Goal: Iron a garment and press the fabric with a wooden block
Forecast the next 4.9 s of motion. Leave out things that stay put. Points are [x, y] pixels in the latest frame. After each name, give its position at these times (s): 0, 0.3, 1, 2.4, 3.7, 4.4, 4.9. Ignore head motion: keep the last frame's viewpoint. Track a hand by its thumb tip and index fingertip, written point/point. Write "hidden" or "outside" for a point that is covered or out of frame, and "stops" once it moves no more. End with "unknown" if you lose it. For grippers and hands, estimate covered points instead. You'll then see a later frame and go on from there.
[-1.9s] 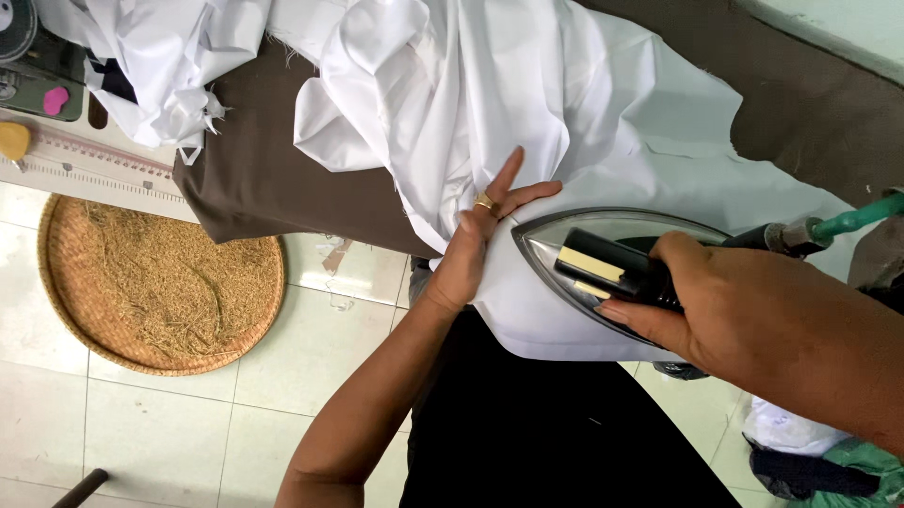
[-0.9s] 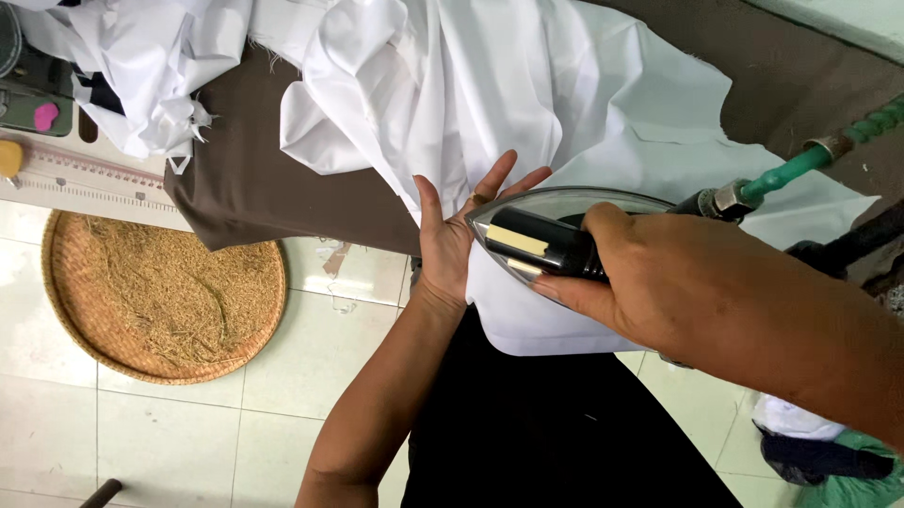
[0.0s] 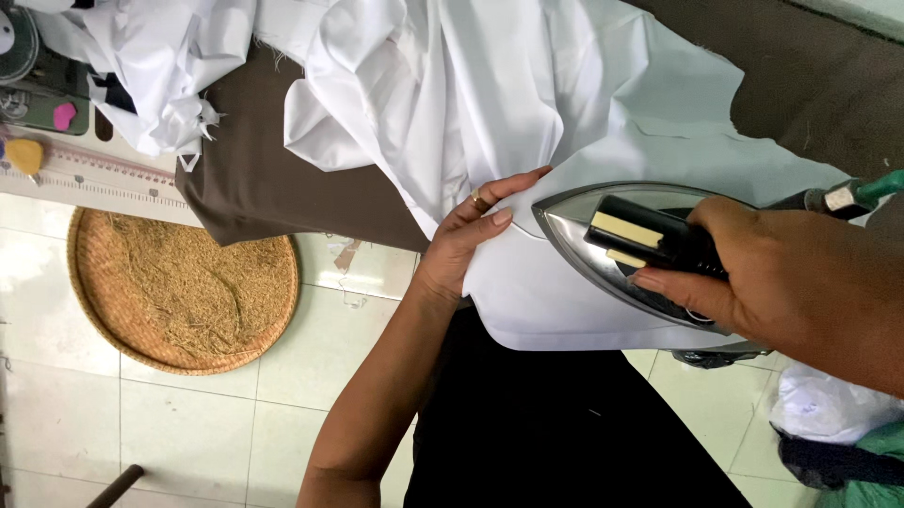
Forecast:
steam iron with black handle: [658, 251] [670, 249] [711, 216] [689, 256] [736, 238] [555, 266] [591, 247]
wooden block: hidden hidden hidden hidden hidden [362, 323] [437, 264]
left hand: [511, 218]/[533, 180] [513, 216]/[533, 178] [507, 211]/[533, 182] [577, 41]/[558, 18] unknown
right hand: [652, 289]/[713, 242] [670, 279]/[717, 234] [718, 246]/[767, 202] [635, 335]/[711, 298] [729, 273]/[762, 250] [479, 333]/[537, 281] [542, 301]/[618, 247]

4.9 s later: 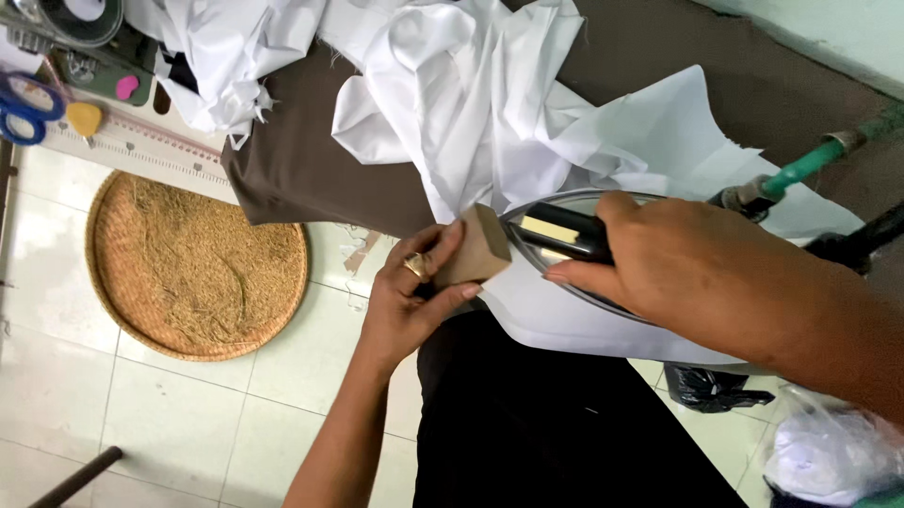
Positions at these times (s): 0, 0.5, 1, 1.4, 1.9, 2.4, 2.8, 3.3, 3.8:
steam iron with black handle: [610, 247] [682, 265] [747, 274] [784, 275] [799, 280] [793, 277] [800, 278] [734, 285] [664, 255]
wooden block: [463, 251] [471, 242] [528, 244] [577, 245] [616, 244] [600, 239] [511, 227] [490, 202] [491, 192]
left hand: [473, 290]/[456, 229] [518, 285]/[540, 245] [579, 289]/[611, 249] [632, 286]/[670, 241] [669, 279]/[715, 231] [651, 278]/[694, 227] [573, 248]/[578, 194] [549, 219]/[547, 161] [545, 206]/[547, 150]
right hand: [559, 293]/[635, 249] [645, 327]/[723, 287] [777, 315]/[791, 298] [820, 326]/[824, 294] [842, 320]/[837, 279] [843, 301]/[842, 248] [850, 303]/[854, 272] [768, 336]/[780, 302] [663, 293]/[687, 270]

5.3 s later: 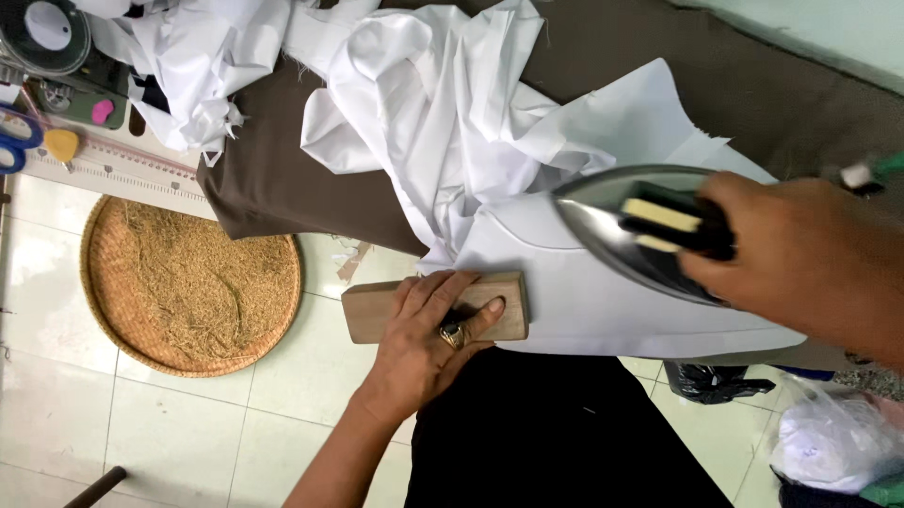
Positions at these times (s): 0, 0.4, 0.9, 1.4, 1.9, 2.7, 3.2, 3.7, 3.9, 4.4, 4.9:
steam iron with black handle: [671, 230] [552, 228] [572, 238] [619, 244] [669, 262] [744, 280] [739, 273] [717, 274] [672, 289] [666, 255] [709, 255]
wooden block: [435, 309] [425, 327] [424, 328] [425, 326] [456, 264] [527, 240] [505, 239] [477, 238] [463, 229] [451, 226] [504, 255]
left hand: [490, 340]/[502, 305] [476, 346]/[486, 320] [473, 346]/[489, 321] [478, 355]/[487, 315] [507, 303]/[534, 269] [580, 276]/[613, 231] [559, 272]/[583, 229] [524, 266]/[539, 221] [508, 252]/[516, 202] [495, 250]/[502, 200] [547, 304]/[585, 275]
right hand: [691, 253]/[706, 214] [525, 262]/[541, 229] [575, 263]/[592, 240] [632, 264]/[656, 248] [688, 285]/[714, 269] [776, 326]/[779, 295] [763, 318]/[775, 293] [722, 323]/[740, 302] [664, 350]/[656, 335] [658, 309]/[686, 278] [721, 281]/[749, 270]

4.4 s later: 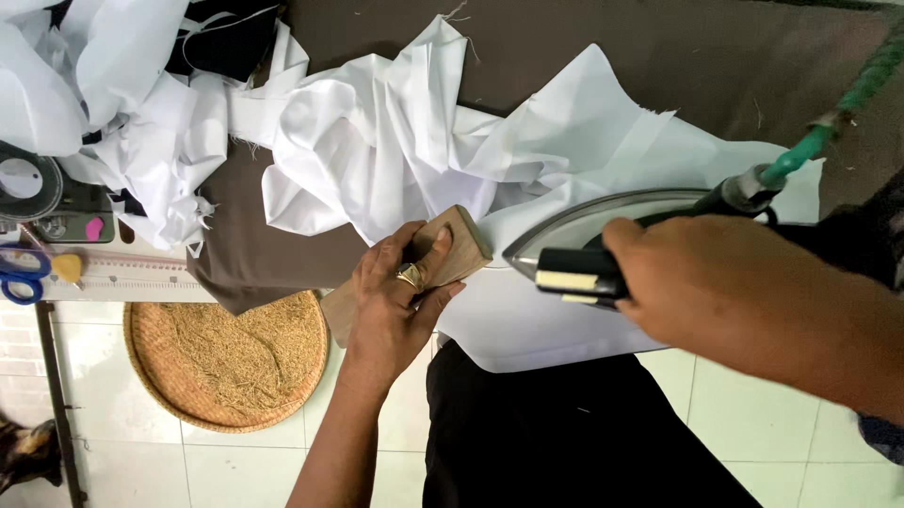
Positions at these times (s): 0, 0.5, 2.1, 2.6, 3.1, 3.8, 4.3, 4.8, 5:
steam iron with black handle: [621, 254] [669, 241] hidden [852, 109] stops
wooden block: [405, 275] [466, 294] [692, 222] [720, 208] [542, 299] [539, 323] [561, 297] [420, 307] [332, 270]
left hand: [456, 286]/[448, 239] [515, 328]/[540, 296] [693, 243]/[737, 191] [737, 213]/[769, 171] [572, 296]/[577, 255] [572, 342]/[604, 302] [605, 311]/[638, 279] [492, 283]/[485, 238] [362, 267]/[343, 279]
right hand: [626, 310]/[645, 273] [686, 266]/[713, 247] unknown

